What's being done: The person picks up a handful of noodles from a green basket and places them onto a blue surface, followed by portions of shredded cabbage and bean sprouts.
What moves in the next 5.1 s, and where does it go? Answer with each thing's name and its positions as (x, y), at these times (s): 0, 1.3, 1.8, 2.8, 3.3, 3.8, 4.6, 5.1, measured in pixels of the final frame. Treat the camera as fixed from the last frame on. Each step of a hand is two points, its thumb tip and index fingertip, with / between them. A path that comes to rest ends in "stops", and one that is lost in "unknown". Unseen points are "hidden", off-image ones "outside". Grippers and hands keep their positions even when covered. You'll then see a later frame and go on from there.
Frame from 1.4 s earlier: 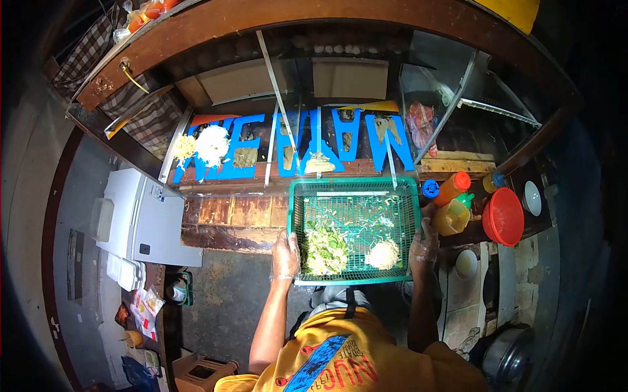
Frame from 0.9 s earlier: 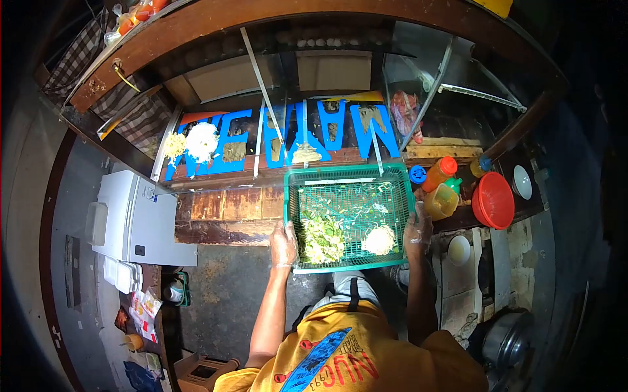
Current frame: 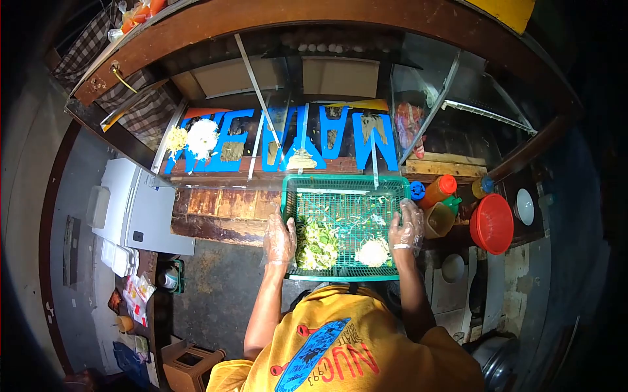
handful of shredded greens: hidden (325, 236) (324, 241) (320, 233) (318, 223) (314, 197) (311, 140) (311, 125)
left hand: (288, 220)/(279, 205) (320, 241)/(315, 224) (318, 247)/(317, 227) (312, 237)/(312, 225) (307, 229)/(309, 215) (301, 202)/(302, 189) (298, 143)/(302, 129) (304, 124)/(306, 114)
right hand: (400, 213)/(404, 203) (332, 242)/(330, 224) (322, 247)/(323, 229) (318, 238)/(317, 227) (318, 228)/(315, 216) (313, 201)/(309, 190) (307, 143)/(305, 135) (309, 124)/(305, 117)

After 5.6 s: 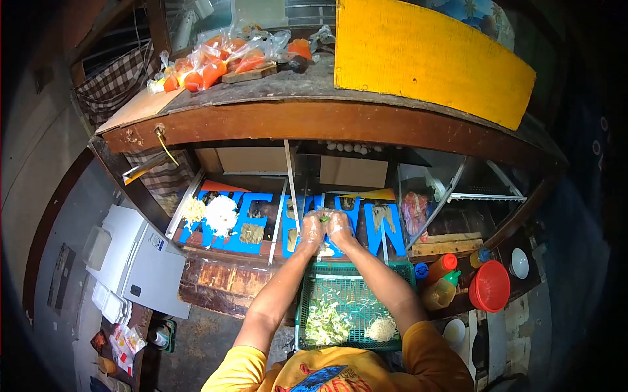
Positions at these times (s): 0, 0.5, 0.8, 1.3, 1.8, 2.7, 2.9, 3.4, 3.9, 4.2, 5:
handful of shredded greens: hidden hidden hidden hidden hidden (330, 316) (330, 318) (329, 320) (328, 319) (328, 317) (329, 300)
left hand: (329, 219)/(327, 213) (325, 221)/(323, 208) (325, 226)/(326, 210) (329, 253)/(330, 236) (332, 290)/(333, 274) (323, 321)/(323, 305) (320, 323)/(322, 314) (320, 322)/(324, 315) (324, 322)/(328, 314) (324, 320)/(326, 311) (322, 307)/(326, 290)
right hand: (326, 218)/(320, 211) (327, 223)/(327, 209) (328, 228)/(328, 215) (335, 251)/(334, 239) (338, 288)/(335, 276) (336, 324)/(333, 303) (334, 326)/(329, 306) (334, 325)/(329, 311) (331, 328)/(327, 315) (332, 323)/(328, 311) (334, 306)/(330, 293)

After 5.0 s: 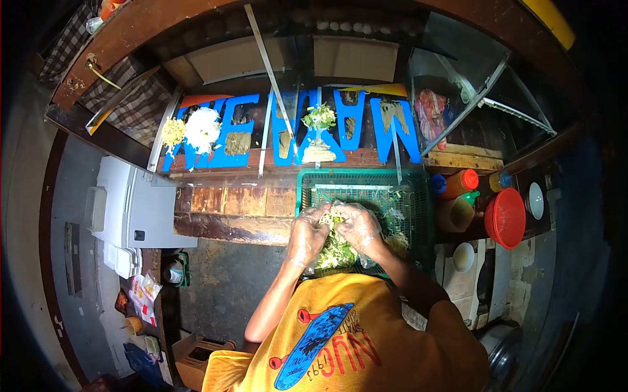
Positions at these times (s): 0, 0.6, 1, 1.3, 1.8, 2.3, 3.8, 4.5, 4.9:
handful of shredded greens: (332, 219) (327, 187) (322, 160) (321, 141) (322, 118) (323, 108) (320, 114) stops
left hand: (324, 226)/(328, 205) (321, 194)/(323, 172) (314, 166)/(318, 146) (314, 145)/(317, 128) (316, 122)/(320, 107) (318, 110)/(319, 99) (323, 129)/(325, 114) (329, 187)/(331, 168) (340, 213)/(340, 193)
right hand: (338, 225)/(332, 208) (334, 192)/(330, 175) (326, 163)/(322, 149) (326, 144)/(322, 130) (325, 121)/(321, 108) (327, 110)/(321, 100) (330, 134)/(327, 118) (336, 187)/(333, 171) (346, 213)/(338, 198)

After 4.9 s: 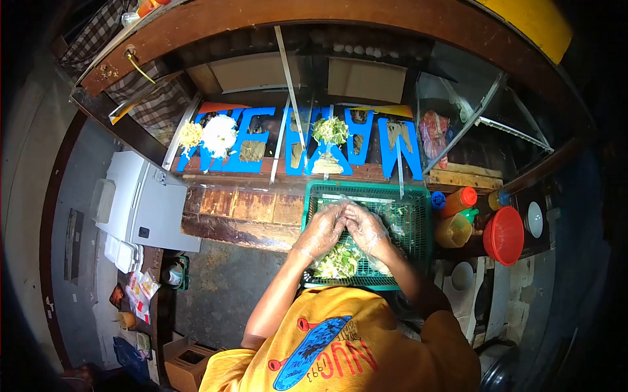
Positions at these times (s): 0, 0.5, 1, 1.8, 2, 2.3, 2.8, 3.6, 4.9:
handful of shredded greens: hidden hidden (350, 263) (346, 264) (345, 264) (342, 264) (337, 258) (334, 238) (332, 200)
left hand: (344, 221)/(345, 202) (345, 253)/(348, 236) (344, 266)/(347, 252) (340, 269)/(341, 258) (344, 269)/(343, 258) (342, 268)/(344, 254) (335, 266)/(337, 250) (329, 248)/(328, 231) (328, 210)/(326, 194)
right hand: (350, 222)/(343, 207) (351, 255)/(346, 237) (348, 274)/(349, 245) (344, 274)/(345, 260) (343, 274)/(343, 264) (339, 273)/(340, 263) (334, 267)/(335, 257) (333, 248)/(335, 235) (333, 209)/(336, 197)

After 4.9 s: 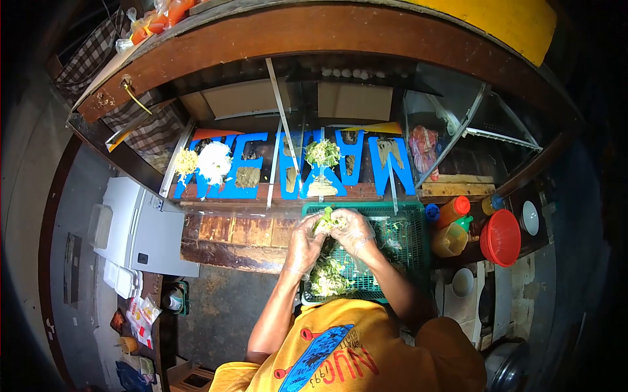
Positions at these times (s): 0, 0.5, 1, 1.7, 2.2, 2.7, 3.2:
handful of shredded greens: (329, 221) (327, 199) (327, 174) (326, 150) stops
left hand: (325, 231)/(322, 216) (323, 210)/(321, 195) (326, 184)/(322, 170) (329, 157)/(324, 145) (326, 154)/(323, 138) (329, 151)/(324, 138) (331, 151)/(326, 134)
right hand: (330, 230)/(332, 219) (329, 211)/(329, 198) (328, 183)/(329, 174) (328, 159)/(330, 149) (327, 152)/(330, 140) stops

